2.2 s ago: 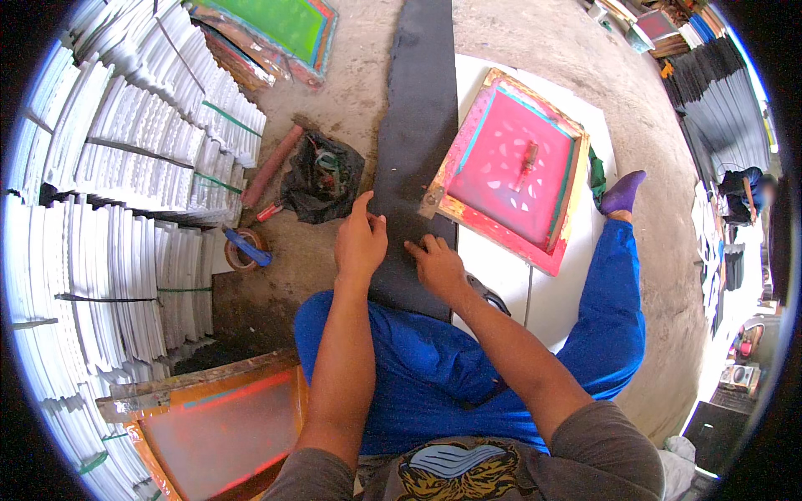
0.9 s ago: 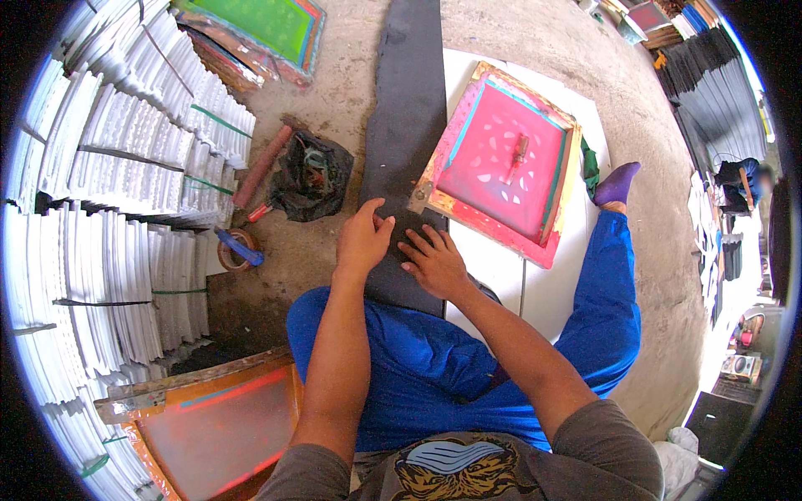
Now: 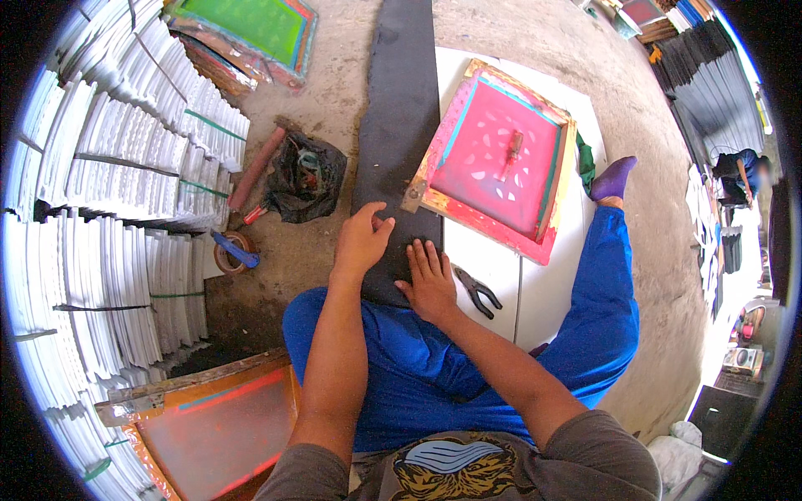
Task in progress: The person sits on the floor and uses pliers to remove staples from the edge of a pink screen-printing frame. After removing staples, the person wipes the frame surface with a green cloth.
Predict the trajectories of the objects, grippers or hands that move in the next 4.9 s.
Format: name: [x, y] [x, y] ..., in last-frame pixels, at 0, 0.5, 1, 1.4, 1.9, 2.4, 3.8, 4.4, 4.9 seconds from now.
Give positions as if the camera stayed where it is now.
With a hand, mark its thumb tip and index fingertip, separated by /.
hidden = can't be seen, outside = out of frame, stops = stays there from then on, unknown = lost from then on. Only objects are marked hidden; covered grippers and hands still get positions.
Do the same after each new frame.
left hand: [389, 221]/[381, 204] [390, 222]/[383, 206] [391, 221]/[383, 207] [393, 222]/[384, 208] [393, 223]/[385, 209] [391, 218]/[383, 204] [344, 209]/[334, 192] [367, 211]/[359, 194] [372, 212]/[364, 196]
right hand: [398, 282]/[413, 247] [394, 276]/[405, 244] [396, 268]/[404, 239] [394, 261]/[404, 243] [399, 252]/[403, 251] [399, 252]/[405, 246] [358, 204]/[355, 192] [393, 282]/[402, 250] [394, 259]/[402, 249]

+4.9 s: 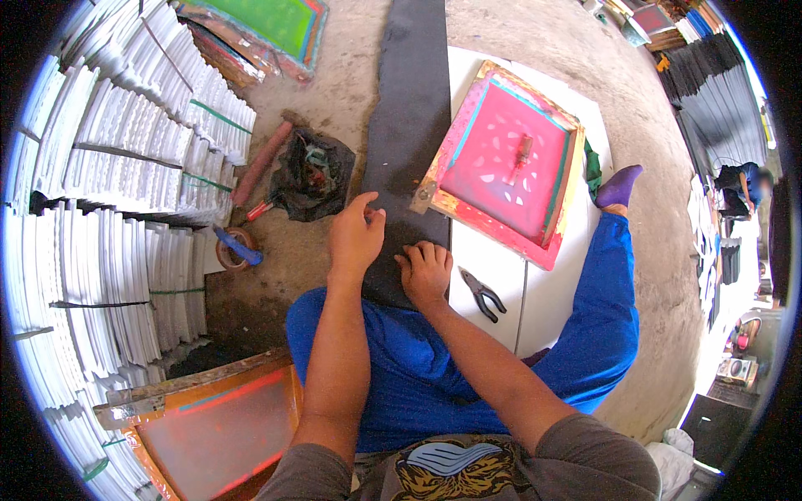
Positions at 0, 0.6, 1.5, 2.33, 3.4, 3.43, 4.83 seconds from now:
pink screen-printing frame: [504, 162] [504, 162] [504, 162] [516, 162] [510, 201] [509, 199] [504, 195]
black pliers: [482, 294] [482, 294] hidden [472, 286] [531, 223] [531, 217] [370, 256]
red-handled screwdriver: [521, 155] [521, 155] [521, 155] [521, 155] [521, 155] [521, 155] [510, 183]
left hand: [381, 211]/[373, 195] [379, 207]/[371, 193] [350, 202]/[339, 191] [419, 216]/[400, 194] [432, 273]/[402, 265] [433, 271]/[404, 263] [345, 229]/[362, 235]
right hand: [400, 259]/[408, 249] [406, 249]/[409, 246] [333, 176]/[339, 173] [462, 299]/[476, 273] [508, 220]/[518, 221] [506, 217]/[518, 218] [500, 198]/[515, 193]

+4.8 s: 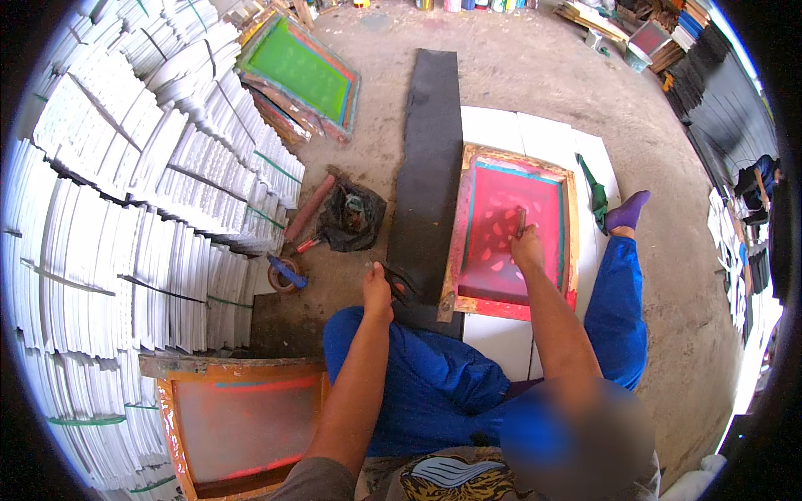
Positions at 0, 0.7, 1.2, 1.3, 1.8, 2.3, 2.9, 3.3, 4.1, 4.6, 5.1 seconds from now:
black pliers: [395, 282] [352, 280] [341, 285] [340, 290] [333, 286] stops
red-handled screwdriver: [520, 223] [357, 274] [340, 275] stops
green cloth: [597, 197] [597, 197] [597, 197] [597, 197] [597, 197] [597, 197] [549, 244] [509, 295] [464, 251] [451, 252] [454, 249]
left hand: [377, 262]/[391, 268] [345, 256]/[354, 263] [328, 264]/[342, 265] [328, 265]/[340, 268] [435, 234]/[421, 222] [549, 240]/[542, 237] [546, 243]/[548, 248] [498, 282]/[489, 278] [450, 323]/[440, 294] [450, 327]/[440, 298] [456, 292]/[439, 277]
right hand: [513, 238]/[527, 232] [373, 280]/[367, 267] [355, 285]/[346, 276] [355, 287]/[345, 277] [453, 238]/[459, 221] [582, 225]/[588, 209] [552, 252]/[554, 245] [515, 297]/[513, 284] [460, 231]/[456, 226] [458, 258]/[455, 255] [457, 260]/[456, 254]

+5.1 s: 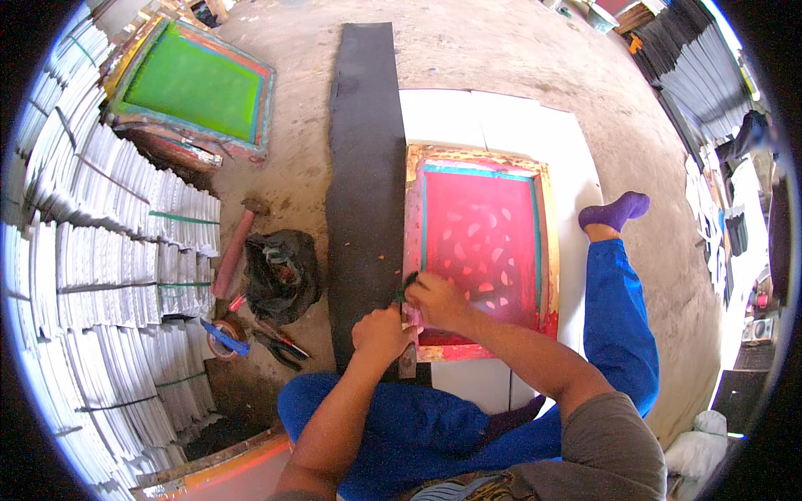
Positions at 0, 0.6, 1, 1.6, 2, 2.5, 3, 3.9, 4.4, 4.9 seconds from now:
pink screen-printing frame: [480, 249] [480, 252] [483, 258] [480, 257] [471, 256] [473, 256] [466, 253] [464, 251] [463, 250] [464, 244]
green cloth: [409, 284] [421, 246] [415, 149] [506, 162] [470, 186] [511, 193] [533, 181] [536, 267] [532, 200] [536, 301]
left hand: [418, 333]/[396, 314] [419, 325]/[403, 314] [420, 324]/[402, 311] [418, 313]/[404, 290] [414, 312]/[401, 292] [406, 314]/[398, 292] [399, 312]/[392, 291] [396, 306]/[384, 288] [407, 274]/[379, 261] [409, 272]/[383, 257]
right hand: [414, 294]/[412, 286] [410, 262]/[409, 257] [418, 141]/[422, 138] [502, 158]/[505, 156] [483, 161]/[484, 156] [524, 168]/[523, 162] [540, 176]/[540, 168] [545, 286]/[537, 274] [542, 209]/[541, 201] [542, 322]/[537, 311]

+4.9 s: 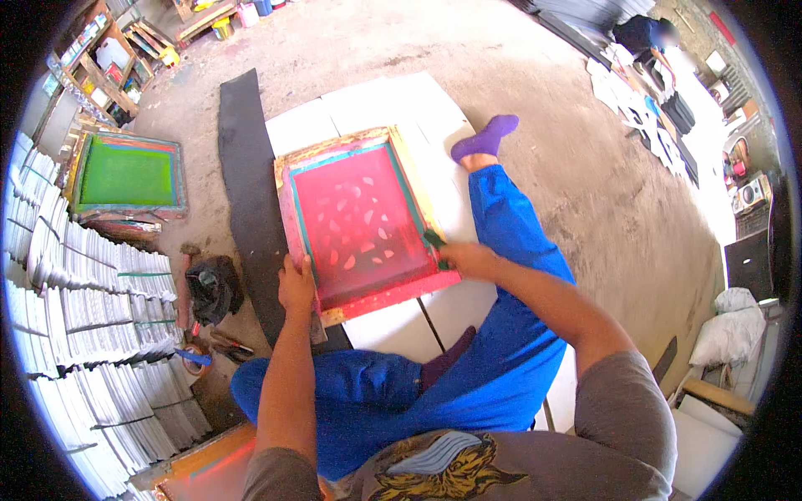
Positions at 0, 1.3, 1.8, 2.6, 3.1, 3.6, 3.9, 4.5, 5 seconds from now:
green cloth: [436, 245] [383, 326] [359, 338] [343, 343] [379, 337] [415, 329] [347, 342] [347, 355] [351, 358]
left hand: [307, 260]/[288, 257] [320, 308]/[319, 314] [318, 309]/[320, 315] [320, 307]/[320, 314] [319, 308]/[319, 315] [315, 307]/[318, 321] [312, 308]/[321, 323] [316, 308]/[319, 319] [322, 315]/[317, 309]
right hand: [450, 263]/[441, 255] [395, 294]/[394, 287] [378, 302]/[374, 292] [355, 313]/[350, 305] [419, 290]/[414, 283] [379, 300]/[376, 295] [365, 309]/[360, 300] [356, 316]/[351, 314] [371, 346]/[369, 340]

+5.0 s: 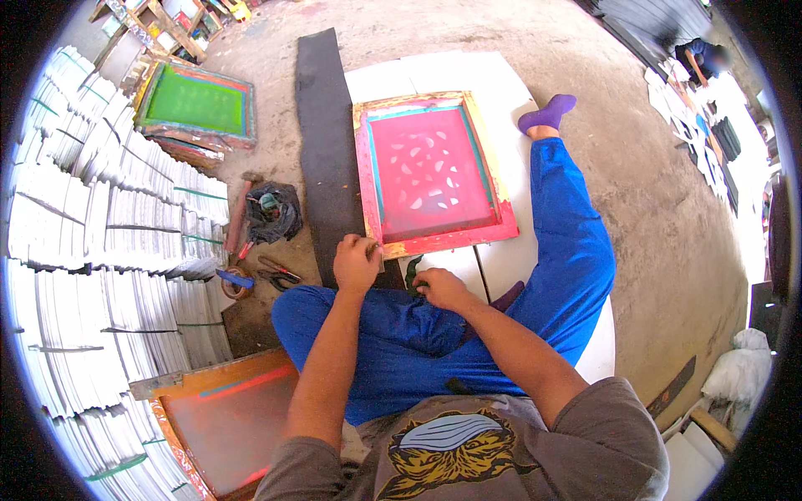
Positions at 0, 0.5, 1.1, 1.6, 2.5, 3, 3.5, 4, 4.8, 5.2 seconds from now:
black pliers: [277, 279] [277, 279] [277, 279] [277, 279] [269, 264] [390, 256] [410, 260] [401, 255] [411, 255] [410, 259]
green cloth: [414, 274] [413, 274] [414, 275] [425, 288] stops
left hand: [378, 250]/[374, 244] [382, 255]/[379, 249] [379, 246]/[372, 247] [278, 269]/[271, 275] [280, 265]/[266, 264] [389, 245]/[394, 250] [408, 256]/[420, 264] [404, 254]/[417, 259] [375, 253]/[372, 253] [378, 257]/[370, 251]
right hand: [419, 291]/[417, 286] [419, 290]/[416, 284] [420, 284]/[419, 276] [325, 273]/[323, 265] [396, 298]/[398, 285] [392, 267]/[390, 263] [426, 269]/[431, 261] [422, 264]/[431, 256] [438, 264]/[441, 254] [431, 270]/[433, 259]

